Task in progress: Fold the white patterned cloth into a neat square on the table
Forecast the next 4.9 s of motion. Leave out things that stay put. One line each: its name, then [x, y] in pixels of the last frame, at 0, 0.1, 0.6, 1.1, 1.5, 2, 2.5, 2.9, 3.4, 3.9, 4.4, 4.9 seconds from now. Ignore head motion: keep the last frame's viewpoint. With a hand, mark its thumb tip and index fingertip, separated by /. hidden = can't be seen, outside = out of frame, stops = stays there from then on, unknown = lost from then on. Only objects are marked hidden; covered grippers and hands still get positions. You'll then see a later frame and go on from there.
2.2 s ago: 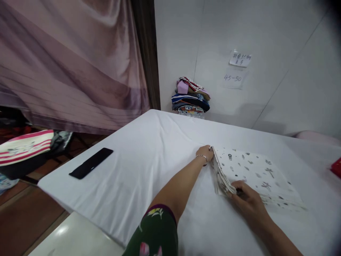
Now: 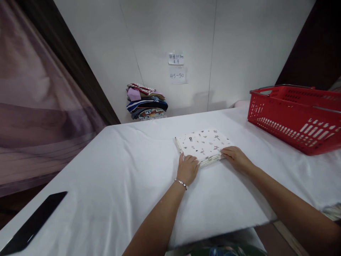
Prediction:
right hand: [224, 154]/[219, 152] [226, 153]/[222, 151] [238, 143]/[239, 150] [233, 147]/[239, 152] [232, 146]/[232, 145] [223, 153]/[218, 152] [224, 154]/[220, 154] [224, 155]/[219, 153] [224, 155]/[218, 154] [225, 155]/[218, 153] [223, 155]/[217, 153] [213, 160]/[209, 154]

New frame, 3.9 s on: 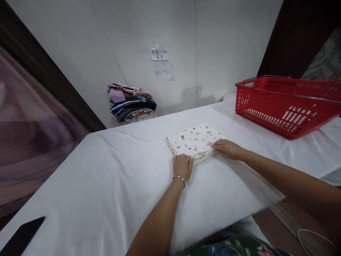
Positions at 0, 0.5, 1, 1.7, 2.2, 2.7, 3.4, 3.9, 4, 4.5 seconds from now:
right hand: [218, 150]/[211, 149] [216, 150]/[210, 149] [207, 156]/[203, 151] [209, 154]/[204, 152] [210, 154]/[207, 156] [208, 156]/[206, 157] [210, 157]/[207, 158] [220, 152]/[214, 148] [223, 149]/[217, 146] [227, 144]/[223, 142]

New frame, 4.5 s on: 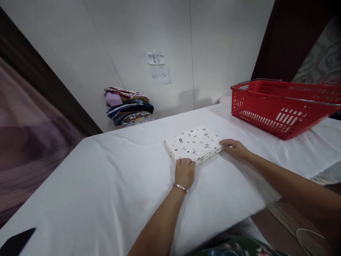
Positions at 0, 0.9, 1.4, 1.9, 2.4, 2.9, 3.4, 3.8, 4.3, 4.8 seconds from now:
left hand: [191, 167]/[196, 164] [191, 167]/[196, 164] [189, 162]/[189, 165] [187, 164]/[189, 165] [186, 165]/[188, 164] [189, 165]/[190, 169] stops
right hand: [224, 146]/[221, 143] [221, 144]/[226, 146] [222, 144]/[226, 148] [225, 141]/[227, 143] [202, 152]/[201, 152] [195, 167]/[194, 167] [195, 166]/[195, 169] [196, 166]/[196, 168] [194, 168]/[196, 168] [196, 164]/[198, 168]

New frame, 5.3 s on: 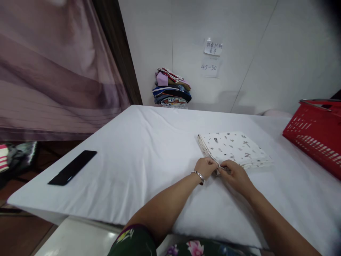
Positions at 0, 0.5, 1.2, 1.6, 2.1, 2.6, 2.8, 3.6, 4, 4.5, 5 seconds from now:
left hand: [217, 165]/[216, 167] [214, 161]/[213, 164] [215, 162]/[212, 166] [215, 161]/[214, 166] [212, 161]/[212, 165] [216, 168]/[216, 172] [217, 169]/[216, 172] [215, 170]/[217, 172] [212, 167]/[212, 169] [212, 167]/[212, 169] [205, 158]/[204, 155]
right hand: [220, 168]/[221, 168] [227, 164]/[225, 165] [224, 167]/[223, 168] [217, 171]/[219, 170] [225, 165]/[223, 164] [225, 166]/[223, 165] [224, 168]/[222, 167] [223, 173]/[219, 166] [227, 168]/[225, 162] [223, 171]/[220, 166] [220, 175]/[216, 168]

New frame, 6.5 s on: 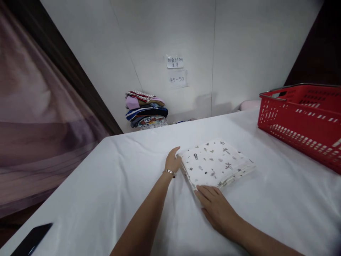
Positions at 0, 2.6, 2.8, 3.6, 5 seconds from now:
white patterned cloth: [216, 165] [218, 173] [215, 173] [208, 164] [207, 162]
left hand: [181, 157]/[181, 148] [207, 190]/[202, 175] [196, 192]/[199, 179] [197, 185]/[196, 172] [203, 178]/[203, 175]
right hand: [206, 206]/[194, 193] [243, 180]/[244, 166] [236, 179]/[238, 165] [242, 164]/[241, 156] [243, 179]/[236, 177]

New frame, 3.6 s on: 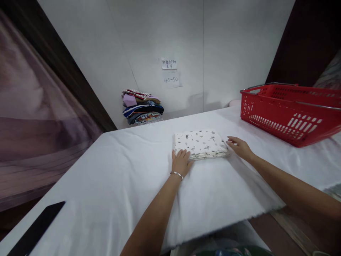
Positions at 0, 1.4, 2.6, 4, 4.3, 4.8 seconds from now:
left hand: [192, 161]/[191, 152] [197, 155]/[197, 154] [197, 156]/[197, 154] [192, 159]/[193, 154] [191, 159]/[193, 155] [186, 153]/[186, 158]
right hand: [226, 142]/[226, 138] [226, 153]/[222, 152] [227, 154]/[224, 155] [227, 156]/[223, 149] stops

